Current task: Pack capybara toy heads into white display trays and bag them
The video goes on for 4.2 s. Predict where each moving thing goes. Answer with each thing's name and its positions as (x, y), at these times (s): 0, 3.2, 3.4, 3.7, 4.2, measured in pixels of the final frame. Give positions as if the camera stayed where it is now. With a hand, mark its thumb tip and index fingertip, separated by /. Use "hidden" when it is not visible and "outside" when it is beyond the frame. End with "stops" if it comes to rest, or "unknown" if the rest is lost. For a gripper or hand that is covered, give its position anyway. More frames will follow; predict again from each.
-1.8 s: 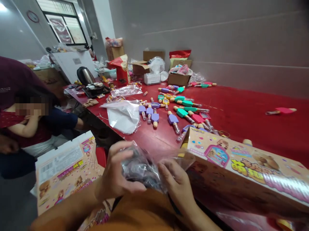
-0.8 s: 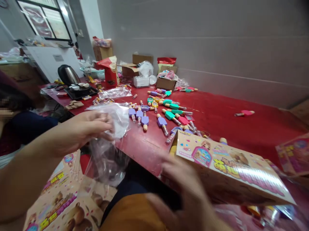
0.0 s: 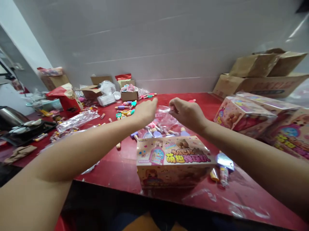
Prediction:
clear plastic bag: (164, 119) (171, 200) (175, 183) (184, 144) (177, 129)
filled printed toy box: (174, 160) (168, 175) (175, 179) (175, 156) (172, 147)
left hand: (151, 112)/(153, 104) (145, 213)/(135, 222) (133, 191)/(123, 191) (125, 144)/(124, 141) (151, 137)/(146, 130)

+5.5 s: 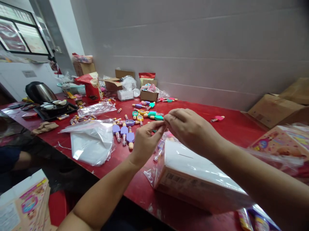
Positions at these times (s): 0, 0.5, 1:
clear plastic bag: (203, 164) (213, 151) (223, 151)
left hand: (165, 126)/(169, 123) (164, 120)/(159, 115) (195, 116)/(189, 119)

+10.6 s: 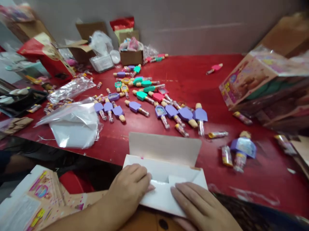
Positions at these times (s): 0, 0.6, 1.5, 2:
white-lined folding display box: (164, 176) (164, 184) outside (153, 156)
left hand: (152, 184)/(149, 184) (161, 186)/(156, 169) outside/(140, 218) (128, 227)/(148, 213)
right hand: (184, 217)/(174, 197) (182, 230)/(171, 211) outside (197, 121)/(175, 121)

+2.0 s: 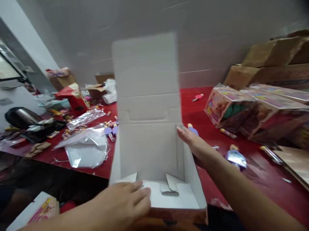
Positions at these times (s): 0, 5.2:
white-lined folding display box: (152, 157) (150, 139)
left hand: (137, 221)/(152, 203) (121, 128)/(127, 132)
right hand: (174, 130)/(165, 133) (185, 113)/(178, 117)

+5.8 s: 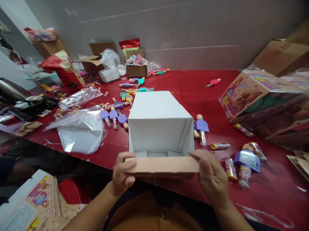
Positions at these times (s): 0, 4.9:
brown cardboard insert: (163, 166) (157, 147)
left hand: (132, 179)/(136, 164) (119, 132)/(120, 130)
right hand: (198, 159)/(187, 154) (150, 157)/(146, 146)

